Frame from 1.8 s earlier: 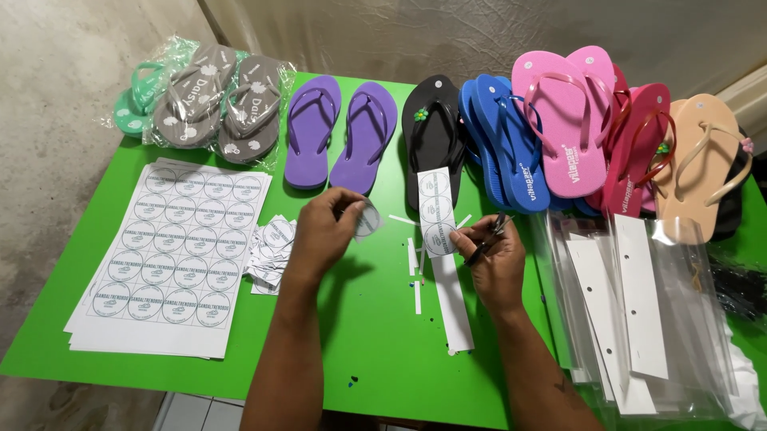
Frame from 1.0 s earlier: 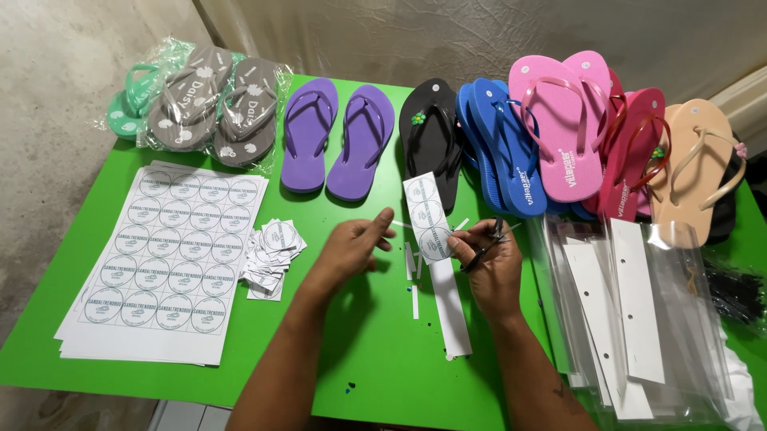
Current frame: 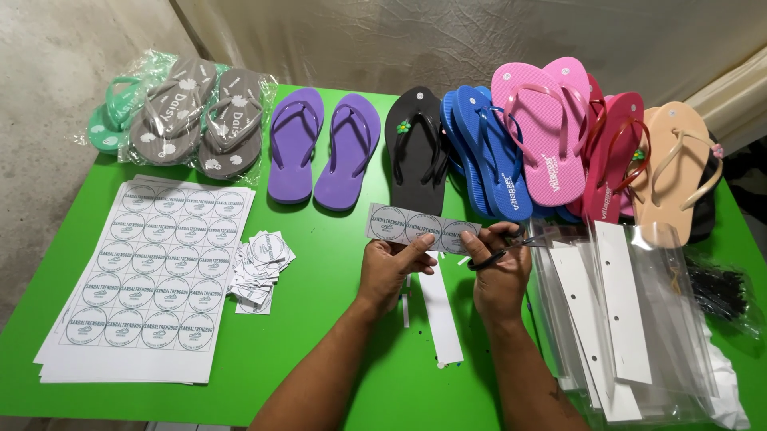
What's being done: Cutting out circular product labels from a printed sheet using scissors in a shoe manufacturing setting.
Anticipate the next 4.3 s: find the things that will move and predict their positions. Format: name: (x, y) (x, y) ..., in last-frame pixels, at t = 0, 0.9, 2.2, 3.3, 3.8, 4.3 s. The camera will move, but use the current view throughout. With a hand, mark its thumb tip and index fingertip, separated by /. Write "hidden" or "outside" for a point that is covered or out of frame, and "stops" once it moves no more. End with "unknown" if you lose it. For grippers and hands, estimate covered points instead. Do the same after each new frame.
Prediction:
black-handled scissors: (501, 249) (493, 252) (435, 278) (440, 275) stops
strip of printed labels: (423, 230) (411, 223) (405, 217) (421, 229) stops
left hand: (434, 235)/(429, 238) (425, 230)/(422, 233) (416, 230)/(410, 222) (431, 245)/(426, 235) stops
right hand: (464, 231)/(493, 229) (457, 239)/(481, 224) (419, 288)/(417, 304) (421, 276)/(426, 308) stops

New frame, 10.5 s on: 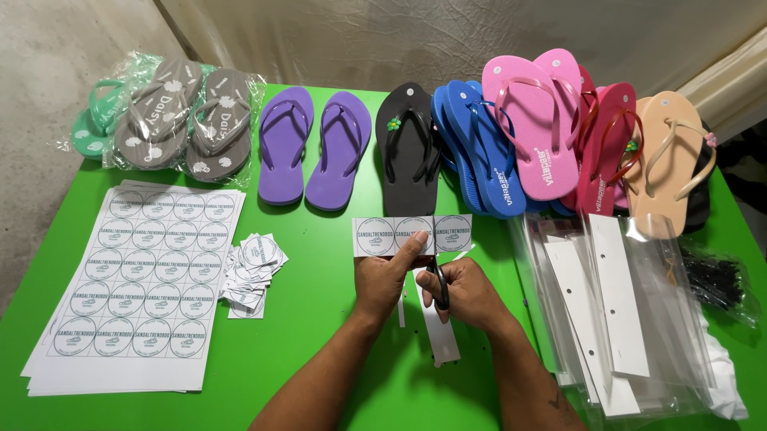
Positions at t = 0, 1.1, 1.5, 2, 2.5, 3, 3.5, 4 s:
black-handled scissors: (436, 271) (434, 269) (433, 269) (418, 296) (491, 251) (490, 242) (482, 243) (474, 247)
strip of printed labels: (411, 235) (408, 236) (409, 236) (371, 216) (388, 219) (439, 206) (430, 210) (413, 222)
single cut label: hidden hidden hidden hidden (430, 260) (406, 255) (275, 253) (275, 258)
left hand: (428, 235)/(418, 229) (433, 227)/(427, 236) (433, 235)/(421, 231) (394, 220)/(385, 221) (417, 252)/(414, 242) (400, 245)/(404, 232) (255, 232)/(257, 220) (401, 218)/(392, 214)
right hand: (413, 271)/(425, 306) (410, 271)/(425, 306) (409, 271)/(427, 306) (396, 312)/(420, 332) (439, 244)/(463, 230) (456, 229)/(482, 230) (449, 231)/(474, 230) (436, 243)/(461, 234)

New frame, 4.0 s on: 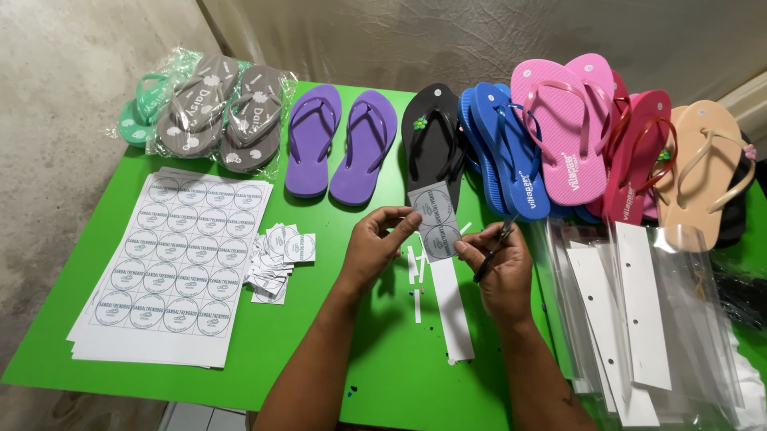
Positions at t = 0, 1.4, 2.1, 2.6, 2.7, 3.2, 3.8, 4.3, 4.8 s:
black-handled scissors: (495, 248) (504, 244) (447, 271) stops
strip of printed labels: (435, 220) (429, 224) (412, 219) stops
left hand: (423, 216)/(415, 212) (454, 234)/(444, 243) (433, 233)/(430, 229) (438, 235)/(435, 232) (437, 236)/(435, 232) (437, 234)/(433, 228) stops
right hand: (457, 242)/(482, 235) (478, 231)/(481, 230) (429, 275)/(427, 294) (432, 272)/(429, 294) (432, 271)/(429, 295) (432, 271)/(433, 299) (431, 267)/(433, 300) (429, 267)/(433, 304) (427, 266)/(431, 307)

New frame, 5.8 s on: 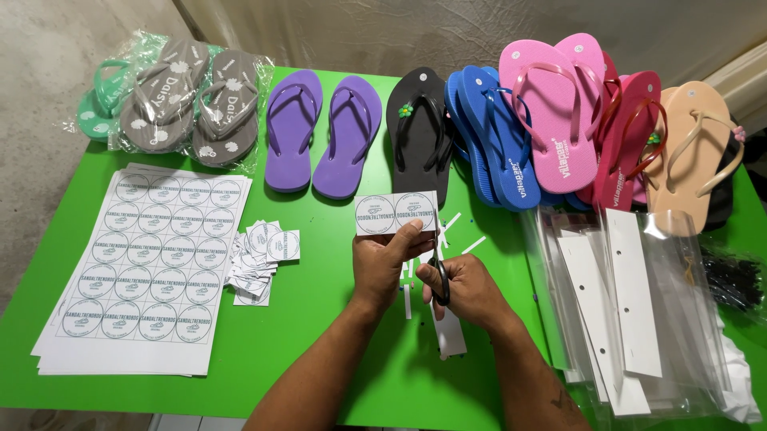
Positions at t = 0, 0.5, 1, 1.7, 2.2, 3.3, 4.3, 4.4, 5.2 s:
black-handled scissors: (437, 260) (439, 263) (439, 263) (438, 263) (443, 262) (444, 260) (445, 260) (445, 259) (492, 238)
strip of printed labels: (395, 213) (396, 220) (396, 220) (395, 220) (402, 223) (404, 224) (405, 224) (405, 224) (442, 224)
left hand: (423, 221)/(417, 216) (426, 222)/(416, 217) (426, 221)/(416, 216) (424, 223)/(415, 217) (430, 225)/(422, 223) (432, 225)/(424, 220) (433, 226)/(425, 221) (432, 226)/(424, 221) (433, 249)/(433, 247)
right hand: (412, 263)/(422, 301) (411, 265)/(422, 302) (412, 263)/(422, 301) (412, 265)/(427, 302) (415, 262)/(429, 299) (417, 259)/(427, 296) (421, 256)/(431, 294) (420, 256)/(430, 294) (458, 230)/(455, 229)

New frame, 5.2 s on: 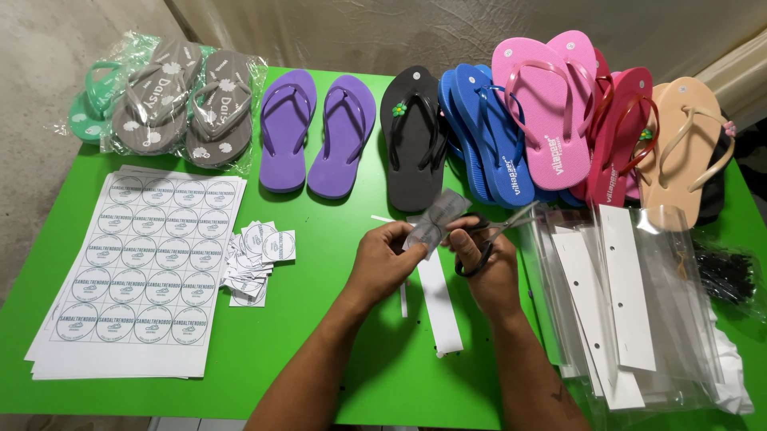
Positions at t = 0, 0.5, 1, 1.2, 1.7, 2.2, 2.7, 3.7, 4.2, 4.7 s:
black-handled scissors: (487, 236) (478, 238) (470, 239) (431, 265) (434, 266) (433, 266) stops
strip of printed labels: (436, 223) (430, 241) (407, 198) (395, 194) (430, 219) (431, 220) (430, 220) (425, 215) (424, 214) (418, 217)
left hand: (428, 247)/(428, 245) (420, 254)/(406, 250) (397, 207)/(391, 211) (383, 200)/(378, 209) (419, 222)/(408, 230) (420, 221)/(409, 231) (418, 220)/(408, 229) (414, 217)/(404, 227) (412, 218)/(403, 226) (412, 208)/(406, 216)
right hand: (453, 229)/(450, 227) (444, 237)/(473, 226) (437, 239)/(448, 231) (415, 268)/(412, 287) (414, 271)/(418, 298) (414, 272)/(419, 302) (412, 269)/(420, 299) (409, 267)/(421, 302) (408, 268)/(424, 302) (403, 274)/(422, 305)

